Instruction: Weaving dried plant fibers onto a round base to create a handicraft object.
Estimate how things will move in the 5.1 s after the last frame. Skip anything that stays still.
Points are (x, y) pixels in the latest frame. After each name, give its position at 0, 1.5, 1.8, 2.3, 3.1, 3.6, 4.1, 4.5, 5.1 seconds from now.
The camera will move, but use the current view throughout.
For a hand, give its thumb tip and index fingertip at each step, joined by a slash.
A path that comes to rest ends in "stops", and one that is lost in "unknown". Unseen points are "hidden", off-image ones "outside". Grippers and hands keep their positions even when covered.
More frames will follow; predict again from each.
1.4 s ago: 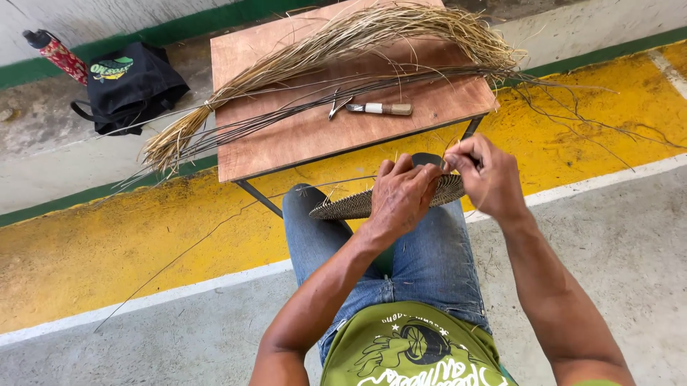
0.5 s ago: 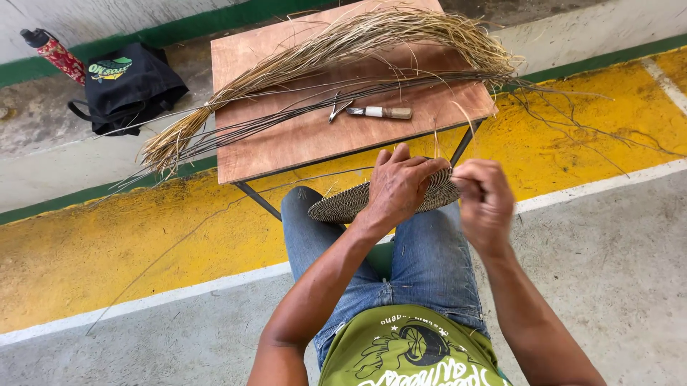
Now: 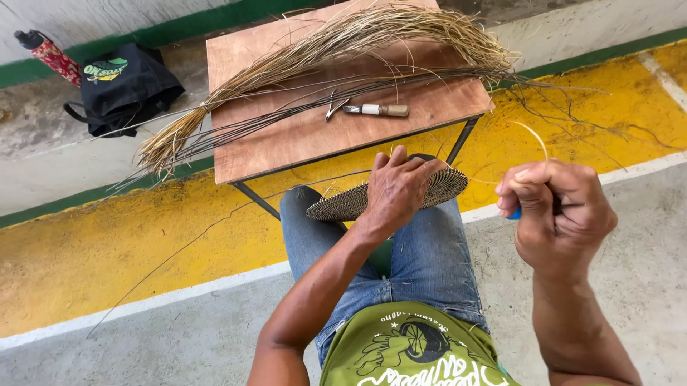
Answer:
round woven fiber base: (386, 196) (388, 217) (384, 215) (380, 205) (379, 193) (389, 198) (386, 195) stops
blue-handled awl: (516, 211) (478, 237) (476, 232) (474, 221) hidden hidden hidden hidden hidden
single pale fiber strand: (530, 133) (474, 293) (489, 290) (515, 221) (442, 143) (454, 106) (434, 103) (434, 123) (579, 209)
left hand: (429, 181)/(443, 162) (424, 232)/(399, 229) (422, 228)/(398, 225) (422, 196)/(426, 184) (426, 168)/(423, 161) (428, 170)/(434, 163) (434, 162)/(448, 149) stops
right hand: (525, 175)/(534, 179) (446, 230)/(447, 222) (444, 227)/(444, 218) (445, 194)/(445, 189) (435, 179)/(441, 165) (446, 149)/(449, 147) (456, 164)/(457, 154) (477, 158)/(480, 157) (605, 151)/(605, 149)

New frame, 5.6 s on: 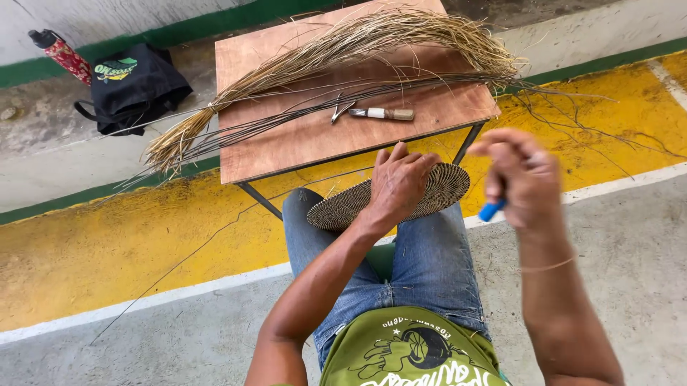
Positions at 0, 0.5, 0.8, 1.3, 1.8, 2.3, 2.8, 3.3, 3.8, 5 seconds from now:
blue-handled awl: (493, 208) (467, 202) (470, 204) (472, 203) (477, 203) (478, 191) (478, 178) (479, 167) hidden (640, 237)
single pale fiber strand: (545, 267) (506, 241) (518, 225) (523, 234) (465, 166) (456, 163) (523, 126) (433, 92) (417, 113) (564, 306)
left hand: (432, 167)/(438, 158) (421, 175)/(428, 160) (423, 175)/(426, 160) (424, 177)/(429, 165) (426, 178)/(431, 166) (429, 172)/(431, 162) (430, 174)/(431, 169) (427, 175)/(441, 163) (425, 164)/(435, 153) (425, 161)/(425, 152)
right hand: (497, 145)/(490, 138) (443, 150)/(441, 151) (442, 154)/(440, 153) (446, 154)/(443, 154) (444, 156)/(438, 162) (442, 166)/(440, 158) (465, 161)/(468, 164) (435, 123)/(436, 128) (438, 161)/(438, 157) (623, 157)/(608, 144)

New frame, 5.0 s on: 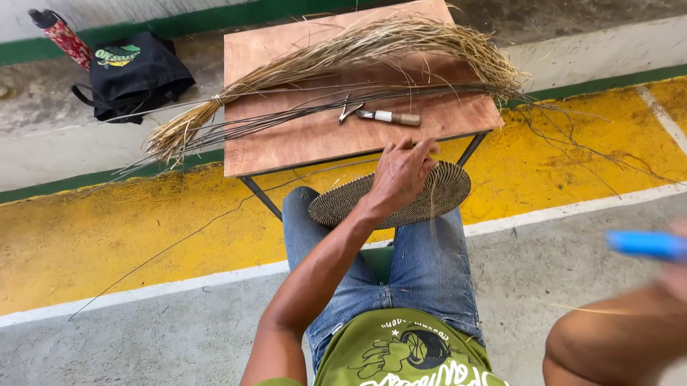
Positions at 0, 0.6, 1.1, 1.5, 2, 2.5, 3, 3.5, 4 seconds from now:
blue-handled awl: (647, 244) (471, 207) hidden hidden hidden hidden hidden hidden hidden
single pale fiber strand: (569, 309) (456, 244) (500, 229) (511, 237) (514, 232) (510, 226) (438, 231) (442, 167) (434, 105)
left hand: (434, 163)/(435, 153) (429, 178)/(429, 167) (430, 182)/(429, 173) (431, 185)/(431, 176) (433, 191)/(433, 180) (433, 193)/(433, 182) (429, 185)/(434, 175) (430, 174)/(431, 169) (431, 167)/(447, 155)
right hand: (635, 166)/(621, 152) (453, 153)/(452, 153) (450, 160)/(449, 160) (445, 172)/(441, 170) (447, 173)/(444, 174) (445, 179)/(442, 180) (444, 173)/(444, 169) (448, 164)/(454, 164) (456, 143)/(458, 139)

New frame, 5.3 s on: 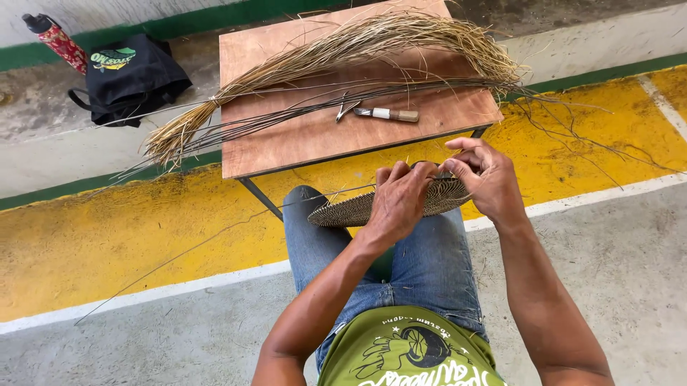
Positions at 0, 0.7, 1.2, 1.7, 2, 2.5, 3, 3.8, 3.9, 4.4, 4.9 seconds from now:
single pale fiber strand: (459, 197) (447, 161) (453, 149) (461, 136) (443, 132) (452, 169) (441, 154) (488, 135) (485, 122) (449, 131) (436, 129)
left hand: (431, 183)/(437, 171) (430, 184)/(435, 174) (432, 169)/(435, 165) (433, 171)/(441, 164) (431, 167)/(442, 156) (430, 166)/(444, 155) (428, 172)/(441, 156) (432, 171)/(430, 167) (433, 174)/(432, 170) (425, 177)/(444, 163) (426, 168)/(441, 150)
right hand: (448, 163)/(448, 147) (447, 169)/(447, 143) (486, 157)/(496, 145) (454, 142)/(459, 148) (448, 147)/(451, 142) (451, 173)/(456, 170) (438, 174)/(440, 167) (455, 159)/(459, 159) (455, 152)/(459, 154) (459, 114)/(456, 115) (424, 197)/(423, 191)

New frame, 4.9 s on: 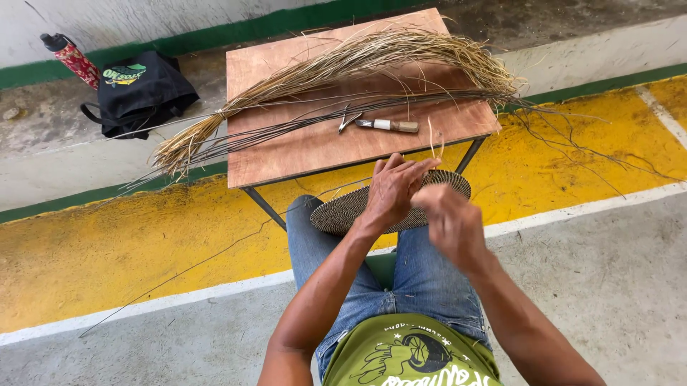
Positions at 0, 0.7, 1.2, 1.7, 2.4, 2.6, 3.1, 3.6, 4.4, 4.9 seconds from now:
single pale fiber strand: (433, 139) (433, 155) (439, 175) (446, 169) (445, 159) (446, 158) (444, 154) (433, 147) (450, 158) (482, 159)
left hand: (424, 177)/(437, 160) (423, 188)/(440, 166) (424, 187)/(429, 175) (423, 188)/(424, 176) (424, 183)/(429, 177) (425, 184)/(429, 176) (427, 185)/(436, 175) (423, 179)/(433, 168) (424, 182)/(434, 170) (424, 180)/(424, 166)
right hand: (422, 205)/(420, 199) (437, 154)/(435, 151) (442, 161)/(449, 156) (446, 153)/(450, 151) (475, 151)/(480, 138) (445, 183)/(450, 172) (438, 163)/(441, 164) (436, 184)/(442, 172) (441, 176)/(443, 172) (471, 185)/(472, 175)

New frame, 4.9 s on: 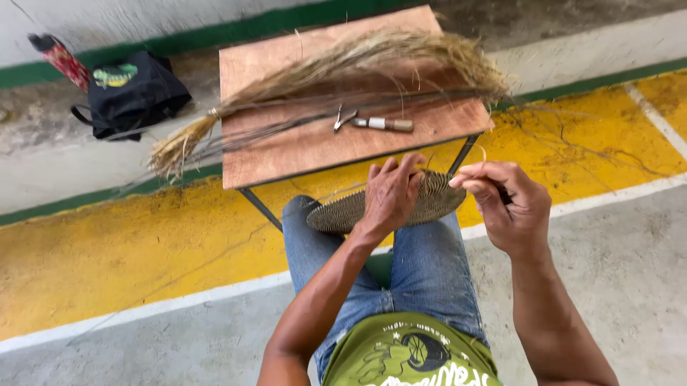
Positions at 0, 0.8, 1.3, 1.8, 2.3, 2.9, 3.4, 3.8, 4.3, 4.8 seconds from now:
single pale fiber strand: (480, 155) (469, 142) (472, 141) (473, 152) (482, 151) (476, 287) (504, 280) (495, 259) (469, 260) (493, 279)
left hand: (422, 177)/(422, 164) (318, 315)/(311, 303) (257, 350)/(255, 340) outside/(274, 379) (368, 273)/(364, 263) (416, 218)/(407, 208) (424, 224)/(403, 226) (427, 216)/(400, 221) (418, 223)/(399, 223) (410, 223)/(383, 229)
right hand: (469, 182)/(470, 172) (430, 163)/(431, 158) (432, 165)/(432, 158) (433, 169)/(432, 163) (437, 173)/(438, 166) (448, 213)/(449, 204) (447, 218)/(447, 209) (441, 214)/(443, 208) (435, 212)/(440, 205) (436, 216)/(440, 208)

